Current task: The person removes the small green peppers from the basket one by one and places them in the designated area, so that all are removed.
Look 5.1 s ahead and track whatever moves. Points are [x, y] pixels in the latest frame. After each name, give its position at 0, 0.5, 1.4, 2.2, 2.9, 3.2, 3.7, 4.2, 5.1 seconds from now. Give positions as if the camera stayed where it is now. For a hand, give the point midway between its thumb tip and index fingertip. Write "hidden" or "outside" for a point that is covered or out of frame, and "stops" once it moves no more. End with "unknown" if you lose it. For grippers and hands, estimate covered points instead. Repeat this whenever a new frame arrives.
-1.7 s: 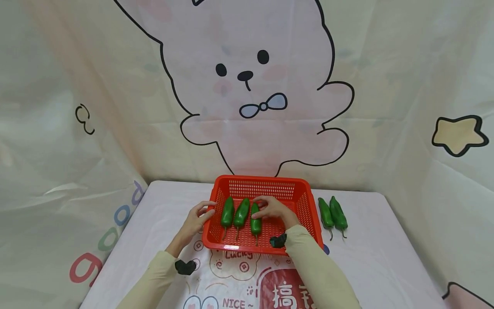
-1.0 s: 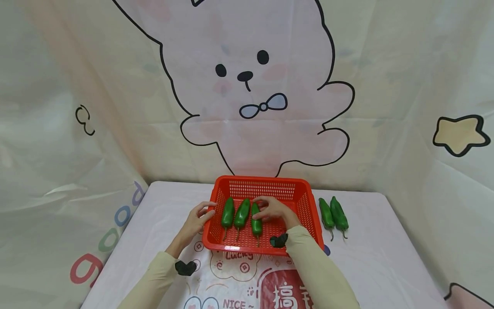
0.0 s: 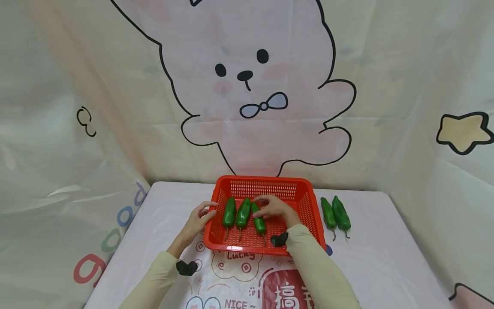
small green pepper: [259, 220] [259, 215] [256, 203] [259, 194] [267, 195] [275, 197] [292, 203] [312, 207] [346, 209]
right hand: [256, 210] [258, 204] [261, 190] [264, 181] [274, 181] [281, 184] [300, 190] [319, 196] [353, 198]

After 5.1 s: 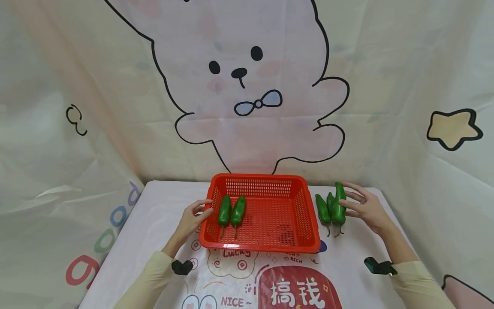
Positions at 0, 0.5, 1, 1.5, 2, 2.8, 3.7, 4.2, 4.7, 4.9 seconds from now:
small green pepper: [340, 205] [350, 210] [354, 211] [350, 212] [347, 211] stops
right hand: [346, 194] [356, 201] [359, 201] [354, 203] [352, 203] [353, 204] [352, 196] [343, 189] [322, 180] [312, 175]

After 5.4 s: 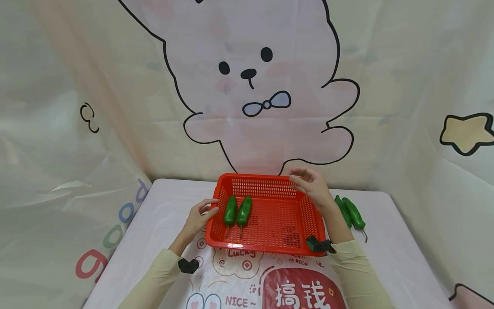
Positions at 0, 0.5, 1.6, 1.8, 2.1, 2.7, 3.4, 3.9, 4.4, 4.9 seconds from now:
right hand: [295, 175] [277, 179] [257, 193] [257, 194] [256, 196] [251, 201] [248, 202] [246, 203] [244, 204] [243, 205]

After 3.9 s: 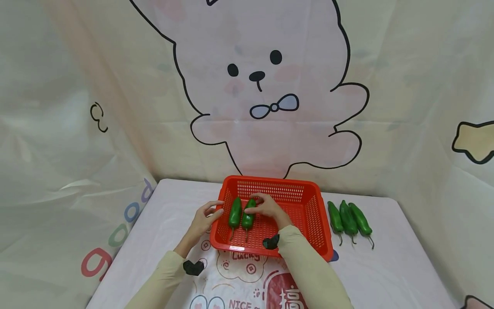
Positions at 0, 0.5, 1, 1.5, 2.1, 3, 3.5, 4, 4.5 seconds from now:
small green pepper: [249, 215] [247, 216] [247, 216] [248, 216] [248, 217] [250, 213] [253, 204] [261, 198] [270, 193]
right hand: [251, 206] [249, 206] [247, 207] [248, 207] [249, 204] [249, 203] [258, 193] [264, 187] [276, 181]

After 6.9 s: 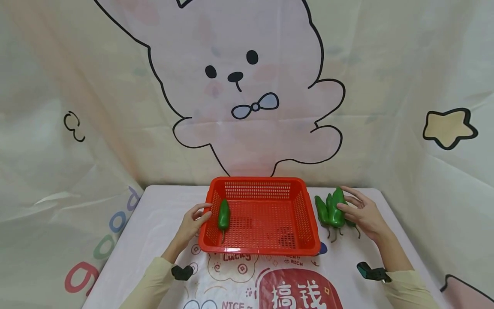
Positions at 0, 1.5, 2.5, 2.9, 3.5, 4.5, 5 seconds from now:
small green pepper: [338, 209] [370, 212] [360, 213] stops
right hand: [344, 198] [374, 204] [364, 204] [363, 204] [372, 202] [348, 191] [322, 178]

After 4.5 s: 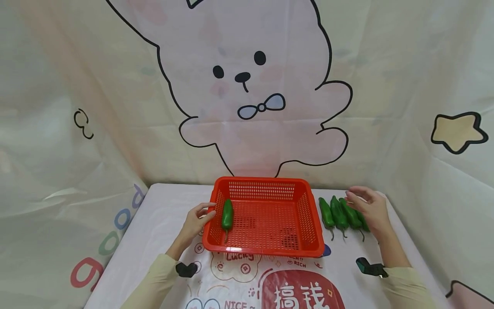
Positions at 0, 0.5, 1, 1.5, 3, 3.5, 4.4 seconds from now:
right hand: [353, 194] [327, 180] [301, 175] [285, 175] [248, 196] [242, 198] [229, 206]

